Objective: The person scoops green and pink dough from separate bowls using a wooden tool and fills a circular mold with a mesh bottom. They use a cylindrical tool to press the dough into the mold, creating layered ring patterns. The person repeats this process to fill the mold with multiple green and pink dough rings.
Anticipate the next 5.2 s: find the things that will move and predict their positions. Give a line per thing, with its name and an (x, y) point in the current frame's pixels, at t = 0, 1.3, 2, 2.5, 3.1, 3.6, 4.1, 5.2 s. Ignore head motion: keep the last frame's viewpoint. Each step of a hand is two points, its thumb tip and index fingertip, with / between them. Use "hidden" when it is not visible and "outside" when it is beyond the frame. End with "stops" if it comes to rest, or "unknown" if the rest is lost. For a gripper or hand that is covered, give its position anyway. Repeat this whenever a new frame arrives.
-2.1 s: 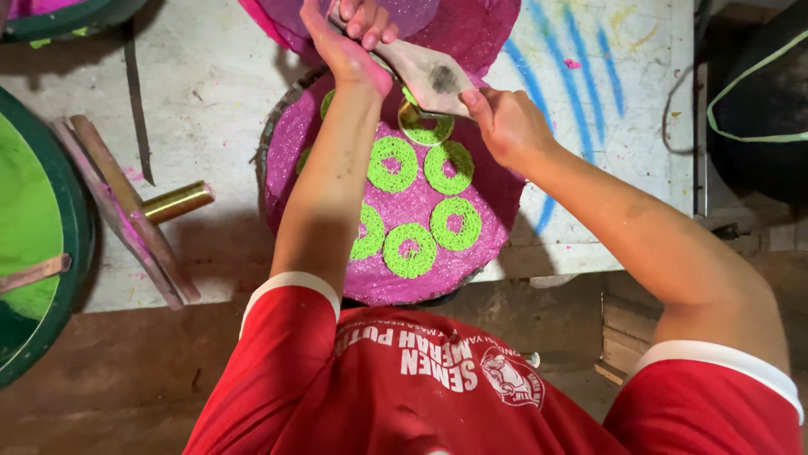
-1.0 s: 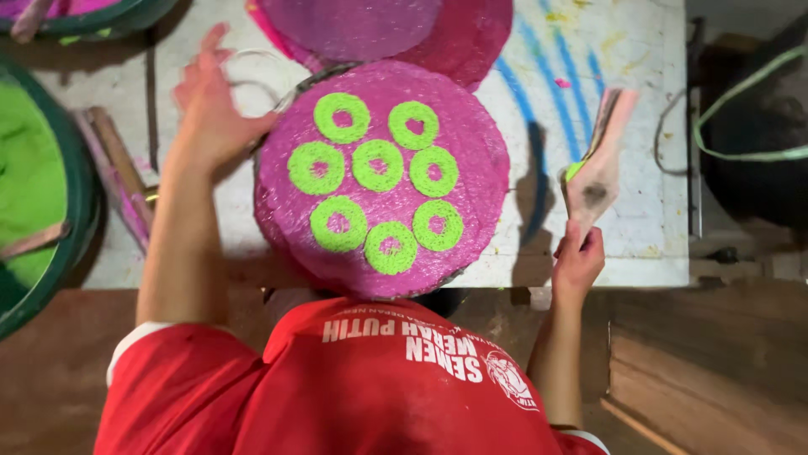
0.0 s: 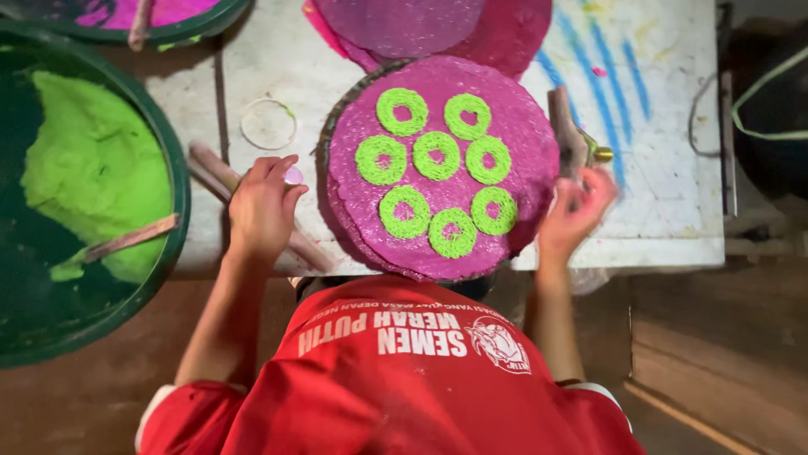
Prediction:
pink-stained wooden press handle with brass barrel: (263, 217) (331, 272) outside outside outside outside outside outside
pink-stained wooden handle with white plunger: (250, 220) (385, 316) (145, 214) (15, 23) outside outside outside outside
wooden spatula with pink dough: (140, 23) (140, 23) (140, 23) (140, 23) outside outside outside outside
left hand: (301, 188)/(292, 158) (383, 309)/(402, 273) outside/(15, 246) (49, 150)/(63, 132) outside outside outside outside
right hand: (557, 182)/(573, 175) (439, 319)/(437, 250) (253, 166)/(237, 142) outside outside outside outside outside

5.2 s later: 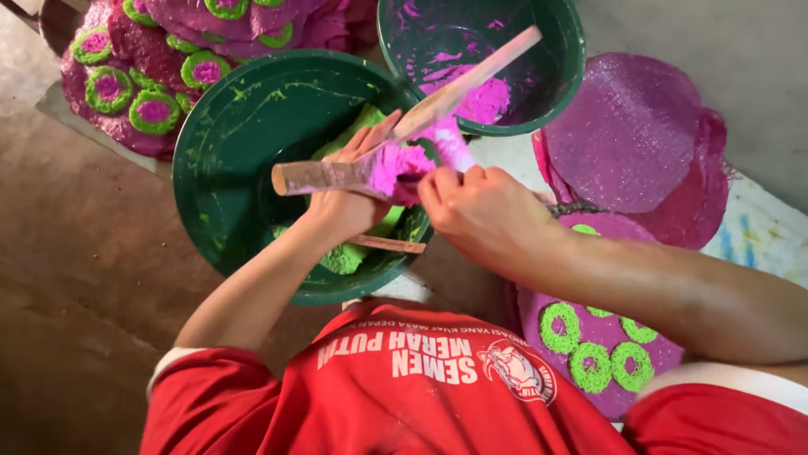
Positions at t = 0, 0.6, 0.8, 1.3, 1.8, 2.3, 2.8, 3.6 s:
pink-stained wooden press handle with brass barrel: (379, 174) (352, 164) (338, 141) (349, 126) (309, 115) (434, 247) (577, 334) (612, 322)
pink-stained wooden handle with white plunger: (432, 119) (381, 101) (365, 52) (364, 36) (350, 44) (574, 259) (606, 367) (657, 326)
wooden spatula with pink dough: (436, 181) (427, 182) (426, 117) (417, 138) (513, 110) (501, 126) (501, 126) hidden
left hand: (398, 181)/(399, 126) (377, 164)/(357, 109) (366, 128)/(339, 86) (369, 122)/(360, 81) (349, 146)/(346, 126) (468, 290)/(470, 249) (568, 376)/(590, 357) (579, 236)/(592, 242)
right hand: (461, 201)/(457, 185) (475, 206)/(470, 192) (462, 172)/(445, 123) (442, 178)/(435, 145) (516, 105)/(520, 86) (562, 278)/(572, 201) (607, 375)/(664, 324) (689, 363)/(639, 385)

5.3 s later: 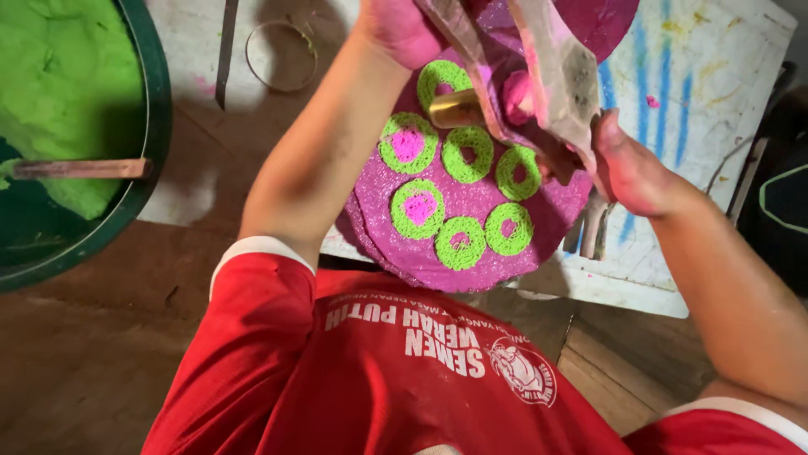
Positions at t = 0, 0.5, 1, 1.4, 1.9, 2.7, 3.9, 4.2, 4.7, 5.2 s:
pink-stained wooden press handle with brass barrel: (495, 101) (489, 93) (511, 117) (514, 137) (538, 136) (520, 251) (537, 228) (557, 232) (571, 209) (606, 196)
pink-stained wooden handle with white plunger: (563, 83) (530, 74) (567, 98) (549, 131) (591, 140) (564, 248) (580, 214) (598, 224) (602, 203) (646, 183)
right hand: (612, 124)/(536, 139) (566, 103)/(536, 145) (608, 130)/(552, 152) (579, 162)/(553, 186) (602, 190)/(551, 186) (587, 256)/(552, 285) (612, 267)/(562, 280) (627, 259)/(565, 279) (621, 237)/(598, 258) (658, 217)/(613, 249)

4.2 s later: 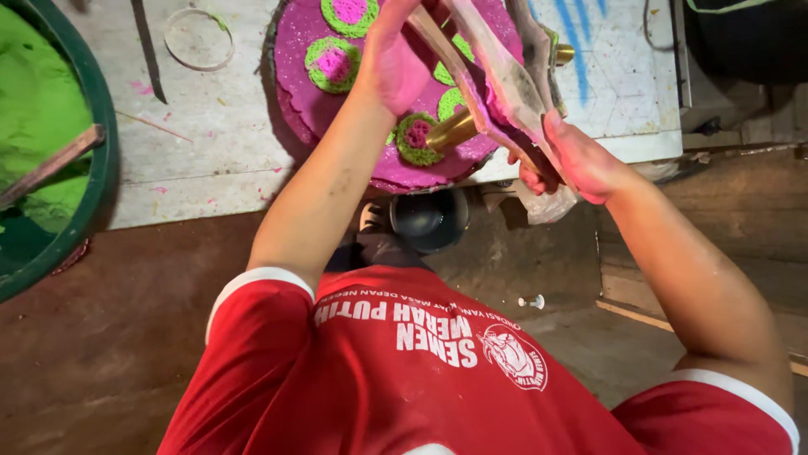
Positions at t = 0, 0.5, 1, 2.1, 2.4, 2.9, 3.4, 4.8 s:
pink-stained wooden press handle with brass barrel: (482, 114) (493, 93) (514, 61) outside (462, 0) outside outside (464, 141)
pink-stained wooden handle with white plunger: (515, 88) (519, 74) (545, 32) outside outside outside outside (463, 116)
left hand: outside outside/(440, 1) outside unknown
right hand: (554, 110)/(515, 163) (546, 97)/(543, 134) (572, 62)/(552, 119) outside/(527, 24) outside/(506, 17) outside/(525, 24) (583, 34)/(543, 52) (506, 139)/(481, 206)

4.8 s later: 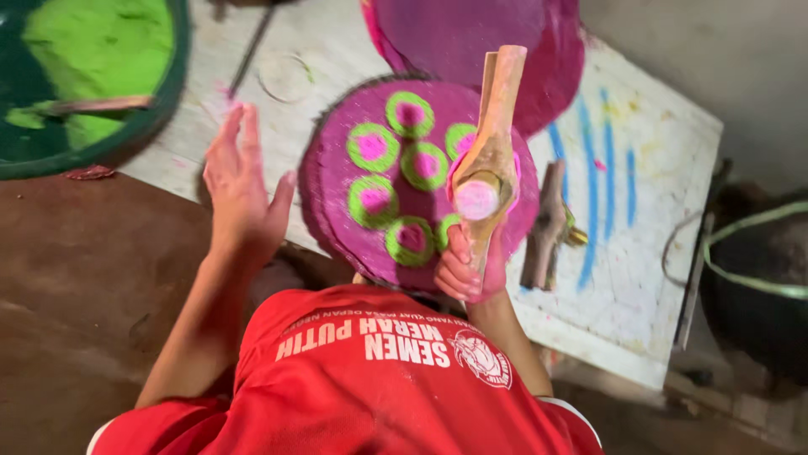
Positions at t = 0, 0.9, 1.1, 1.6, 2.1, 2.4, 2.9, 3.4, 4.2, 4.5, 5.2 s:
pink-stained wooden press handle with brass barrel: (477, 202) outside outside outside outside outside outside outside outside outside outside
pink-stained wooden handle with white plunger: (485, 183) outside outside outside outside outside outside outside outside outside outside
left hand: (303, 180)/(281, 116) outside outside (32, 28)/(56, 34) (39, 13)/(52, 4) (45, 21)/(64, 9) (57, 26)/(77, 11) (43, 25)/(50, 6) outside outside outside
right hand: (509, 217)/(467, 256) outside outside outside outside outside outside outside outside outside outside

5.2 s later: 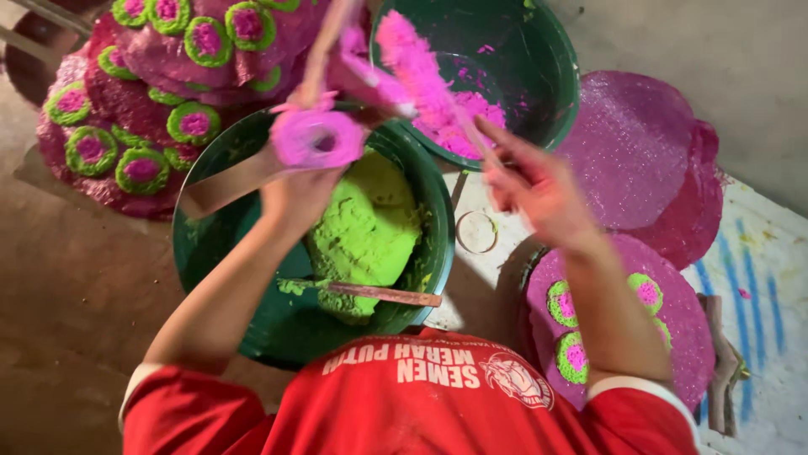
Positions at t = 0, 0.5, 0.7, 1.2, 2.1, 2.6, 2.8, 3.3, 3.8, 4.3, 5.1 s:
pink-stained wooden press handle with brass barrel: (309, 145) (305, 112) (327, 113) (332, 115) (353, 191) (335, 181) (271, 144) (302, 130) (316, 134) (263, 150) (431, 218)
pink-stained wooden handle with white plunger: (343, 66) (345, 38) (372, 38) (351, 34) (403, 151) (379, 129) (306, 78) (324, 34) (352, 52) (338, 86) (526, 180)
wooden spatula with pink dough: (454, 111) (443, 152) (396, 155) (388, 159) (427, 203) (419, 196) (391, 155) (385, 138) (388, 142) (437, 90) (503, 112)
left hand: (349, 150)/(334, 120) (352, 118)/(339, 77) (357, 114)/(328, 57) (314, 75)/(310, 44) (386, 201)/(385, 166) (356, 180)/(350, 134) (324, 149)/(291, 98) (327, 115)/(315, 80) (324, 127)/(298, 69) (287, 191)/(302, 155) (436, 260)/(463, 238)
right hand: (490, 173)/(484, 129) (480, 201)/(464, 159) (419, 197)/(415, 155) (409, 197)/(402, 164) (426, 217)/(415, 196) (412, 206)/(405, 186) (442, 191)/(432, 163) (404, 185)/(392, 155) (424, 175)/(412, 148) (474, 127)/(458, 91) (586, 192)/(534, 119)

